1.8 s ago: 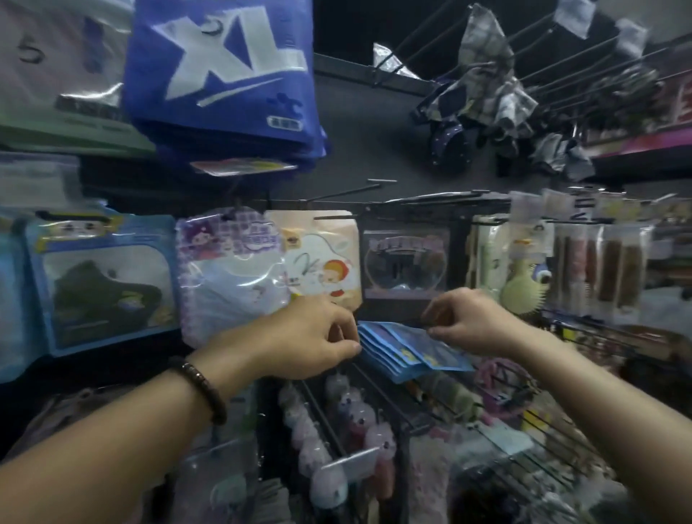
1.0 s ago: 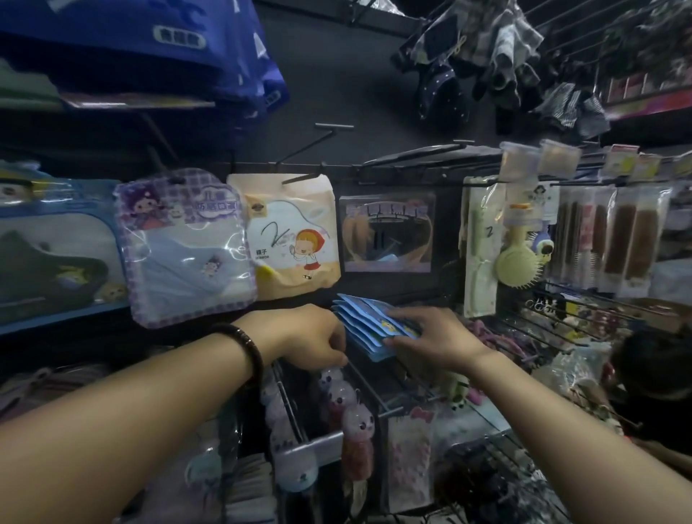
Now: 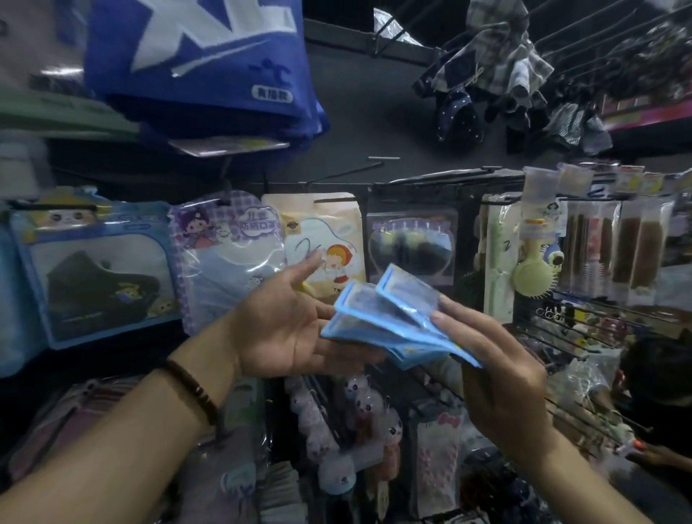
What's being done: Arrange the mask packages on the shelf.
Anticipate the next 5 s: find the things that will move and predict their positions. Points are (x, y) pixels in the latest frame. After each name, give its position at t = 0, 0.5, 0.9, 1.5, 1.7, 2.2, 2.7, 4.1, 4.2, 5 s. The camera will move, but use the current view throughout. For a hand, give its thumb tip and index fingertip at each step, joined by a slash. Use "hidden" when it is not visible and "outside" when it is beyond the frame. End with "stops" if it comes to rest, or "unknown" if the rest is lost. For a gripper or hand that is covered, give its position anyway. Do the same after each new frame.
blue packs of navy masks: (395, 319) (243, 391) (118, 433) (54, 506) (54, 504) (81, 498) (64, 491) (42, 299) (35, 300) (100, 269)
left hand: (329, 253)/(378, 319) (208, 388)/(200, 355) (64, 511)/(16, 452) outside outside outside outside outside outside (81, 310)/(60, 243)
right hand: (465, 342)/(441, 315) (329, 473)/(282, 396) outside/(150, 469) outside/(137, 453) outside/(150, 431) (121, 517)/(211, 417) outside/(172, 444) (98, 229)/(87, 203) (95, 225)/(81, 200) (87, 283)/(118, 223)

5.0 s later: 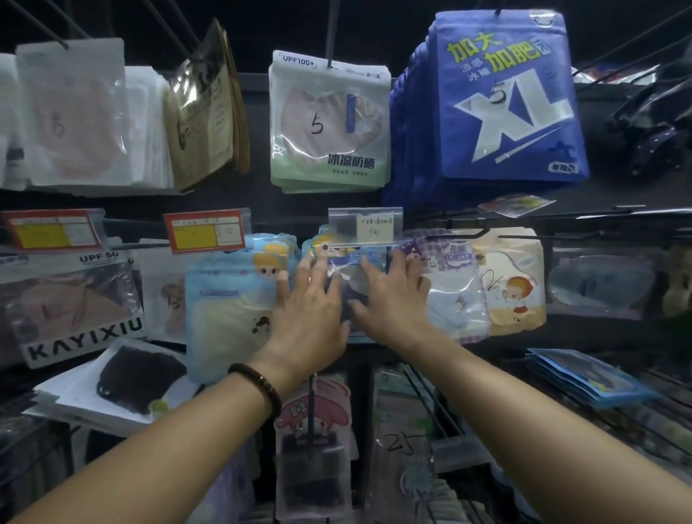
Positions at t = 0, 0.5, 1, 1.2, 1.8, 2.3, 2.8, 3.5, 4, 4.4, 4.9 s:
blue packs of gray masks: (589, 374) (589, 374) (589, 374) (589, 374) (595, 370) (582, 367) (603, 338) (528, 381) (435, 406) (418, 399) (421, 397)
left hand: (349, 317)/(334, 268) (410, 342)/(396, 339) (567, 390)/(550, 393) (580, 394)/(563, 397) (588, 404)/(574, 407) (584, 400)/(570, 403) (583, 345)/(563, 370) (491, 384)/(488, 351) (409, 417)/(388, 377) (340, 357)/(339, 337) (348, 359)/(356, 357)
right hand: (350, 298)/(366, 254) (442, 333)/(438, 320) (598, 405)/(610, 369) (587, 399)/(605, 385) (594, 404)/(621, 391) (603, 388)/(602, 382) (659, 350)/(646, 333) (646, 401)/(650, 361) (460, 441)/(448, 414) (443, 416)/(438, 385) (465, 390)/(457, 371)

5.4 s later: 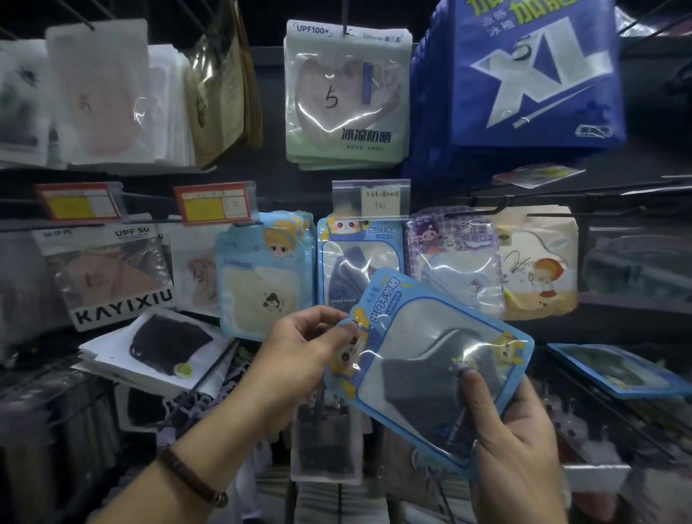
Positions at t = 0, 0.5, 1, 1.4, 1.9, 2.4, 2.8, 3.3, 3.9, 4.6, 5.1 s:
blue packs of gray masks: (429, 371) (417, 360) (378, 306) (373, 286) (361, 270) stops
blue packs of olive masks: (621, 370) (621, 370) (621, 370) (621, 370) (621, 370) (621, 370) (621, 370) (616, 366) (640, 344) (535, 384) (433, 400)
left hand: (353, 326)/(358, 331) (343, 308)/(349, 314) (352, 245)/(352, 242) (348, 225)/(348, 199) (373, 291)/(362, 253) (406, 311)/(399, 287) (542, 356)/(527, 358) (622, 398)/(601, 395) (571, 302)/(560, 351) (478, 385)/(475, 350) (374, 389)/(335, 347)
right hand: (469, 373)/(468, 347) (466, 360)/(512, 338) (399, 257)/(398, 228) (406, 237)/(409, 209) (380, 276)/(385, 224) (428, 299)/(419, 277) (660, 387)/(633, 361) (635, 403)/(621, 379) outside/(667, 330) (607, 408)/(614, 357) (473, 432)/(480, 389)

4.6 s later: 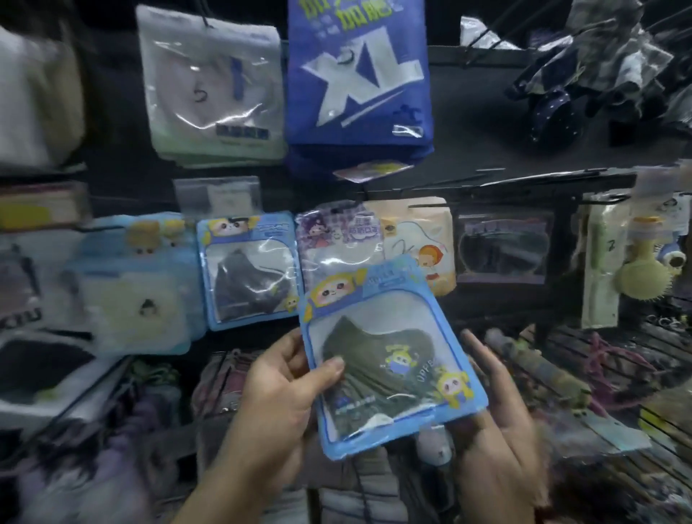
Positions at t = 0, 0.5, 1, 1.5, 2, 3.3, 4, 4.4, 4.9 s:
blue packs of olive masks: (387, 360) (278, 389) (275, 400) (279, 389) (241, 346) (250, 270) stops
white packs of black masks: (38, 370) (38, 370) (38, 370) (38, 370) (38, 370) (38, 370) (38, 370) (38, 370) (9, 369)
left hand: (338, 367)/(338, 335) (220, 386)/(192, 349) (199, 377)/(193, 356) (191, 350)/(196, 350) (209, 274)/(216, 271) (250, 298)/(240, 246) outside outside outside
right hand: (439, 372)/(449, 327) (308, 412)/(336, 371) (319, 413)/(325, 370) (327, 396)/(364, 350) (267, 286)/(249, 263) (257, 278)/(268, 232) (39, 423)/(48, 424) outside outside

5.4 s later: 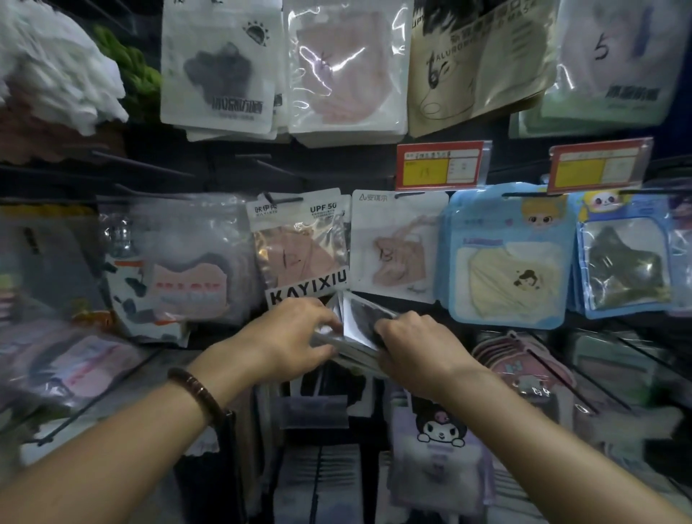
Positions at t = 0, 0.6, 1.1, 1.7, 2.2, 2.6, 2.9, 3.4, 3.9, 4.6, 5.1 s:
white packs of black masks: (362, 321) (338, 309) outside outside outside outside outside (292, 501) (304, 432) (298, 403) (298, 403)
left hand: (340, 346)/(346, 328) (242, 274)/(308, 328) outside/(218, 483) outside outside/(273, 510) (258, 506)/(263, 496) (259, 480)/(242, 454) (283, 457)/(279, 412) (317, 444)/(299, 382) (301, 427)/(314, 417) (304, 344)/(307, 348)
right hand: (385, 342)/(389, 342) (399, 366)/(405, 337) outside outside/(367, 506) outside/(385, 500) outside/(374, 500) (355, 476)/(371, 446) (363, 438)/(375, 416) (330, 436)/(360, 383) (348, 450)/(334, 428) (373, 353)/(382, 332)

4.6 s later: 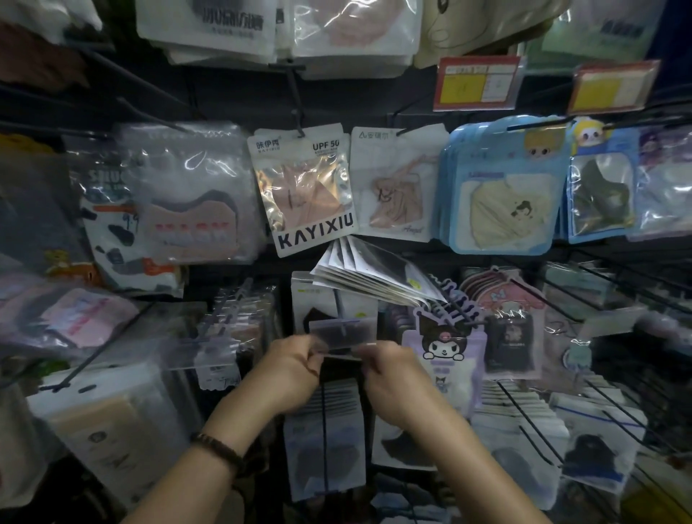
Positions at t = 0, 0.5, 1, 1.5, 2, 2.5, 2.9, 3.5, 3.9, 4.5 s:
white packs of black masks: (381, 267) (381, 267) (371, 258) (365, 255) (364, 195) (342, 303) (352, 382) (347, 418) (349, 429) (347, 412)
left hand: (321, 354)/(330, 346) (338, 267)/(340, 272) (344, 278)/(343, 257) (345, 280)/(350, 257) (251, 166)/(346, 216) (299, 307)/(297, 266) (310, 390)/(310, 345) (303, 389)/(268, 343) (308, 400)/(270, 349) (312, 398)/(301, 364)
right hand: (370, 367)/(352, 352) (394, 278)/(399, 260) (378, 278)/(395, 285) (400, 261)/(397, 260) (452, 206)/(434, 186) (456, 306)/(432, 280) (411, 357)/(428, 310) (398, 386)/(415, 342) (396, 397)/(409, 353) (392, 387)/(395, 351)

